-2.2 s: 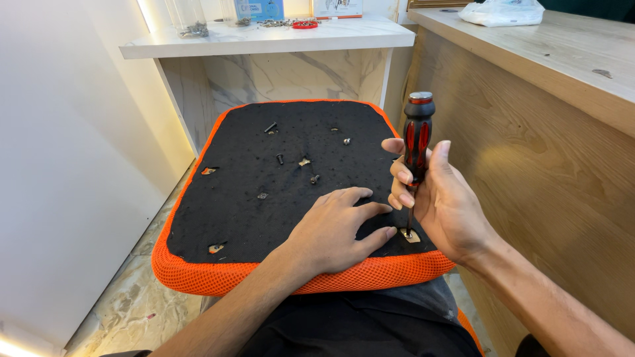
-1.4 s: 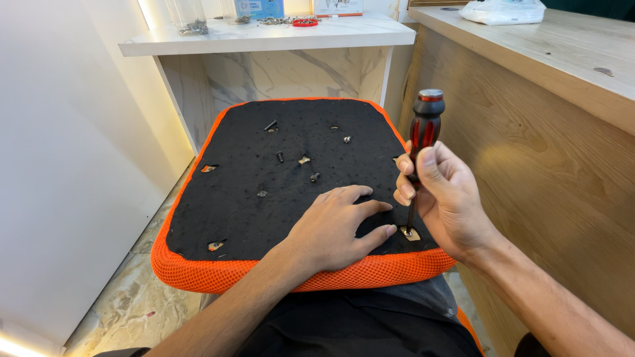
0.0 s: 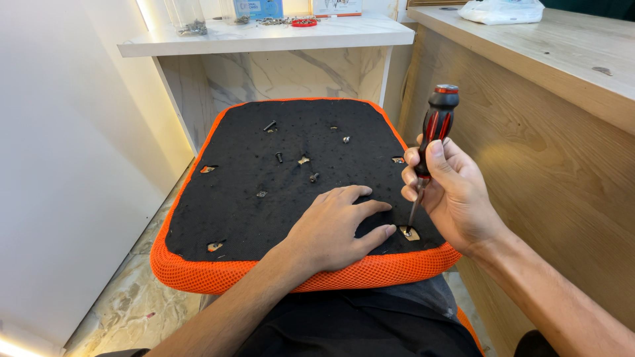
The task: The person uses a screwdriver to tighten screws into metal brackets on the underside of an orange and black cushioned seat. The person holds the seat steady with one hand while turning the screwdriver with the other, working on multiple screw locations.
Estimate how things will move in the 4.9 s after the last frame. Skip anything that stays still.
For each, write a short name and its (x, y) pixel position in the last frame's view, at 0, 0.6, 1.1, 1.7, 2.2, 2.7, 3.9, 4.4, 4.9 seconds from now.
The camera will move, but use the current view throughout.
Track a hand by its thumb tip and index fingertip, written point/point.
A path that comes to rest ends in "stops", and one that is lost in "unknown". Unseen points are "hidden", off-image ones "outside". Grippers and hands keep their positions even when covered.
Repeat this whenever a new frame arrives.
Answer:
right hand: (441, 138)/(414, 141) (449, 139)/(406, 146) (440, 142)/(413, 150) (426, 149)/(411, 145) (447, 140)/(407, 141) (441, 142)/(401, 147) (449, 144)/(408, 147) (454, 141)/(407, 144) (446, 144)/(401, 151)

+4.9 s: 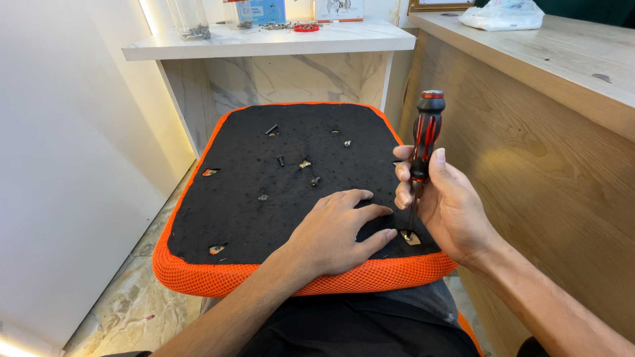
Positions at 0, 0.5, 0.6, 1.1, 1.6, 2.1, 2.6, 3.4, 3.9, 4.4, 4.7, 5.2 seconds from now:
red and black screwdriver: (422, 155) (421, 155) (419, 155) (438, 154) (434, 153) (435, 154) (431, 153) (436, 152) (447, 149) (438, 151) stops
left hand: (390, 236)/(384, 215) (391, 236)/(383, 214) (390, 236)/(383, 214) (391, 236)/(386, 213) (390, 237)/(386, 214) (390, 236)/(385, 214) (390, 237)/(385, 215) (390, 236)/(384, 213) (390, 236)/(387, 214) (391, 237)/(392, 222) (393, 243)/(399, 230) (394, 246)/(404, 235)
right hand: (446, 149)/(401, 156) (442, 146)/(400, 157) (436, 147)/(405, 156) (446, 144)/(420, 151) (441, 146)/(413, 153) (428, 152)/(414, 158) (437, 148)/(413, 154) (447, 163)/(418, 145) (467, 140)/(432, 141) (456, 142)/(419, 139) stops

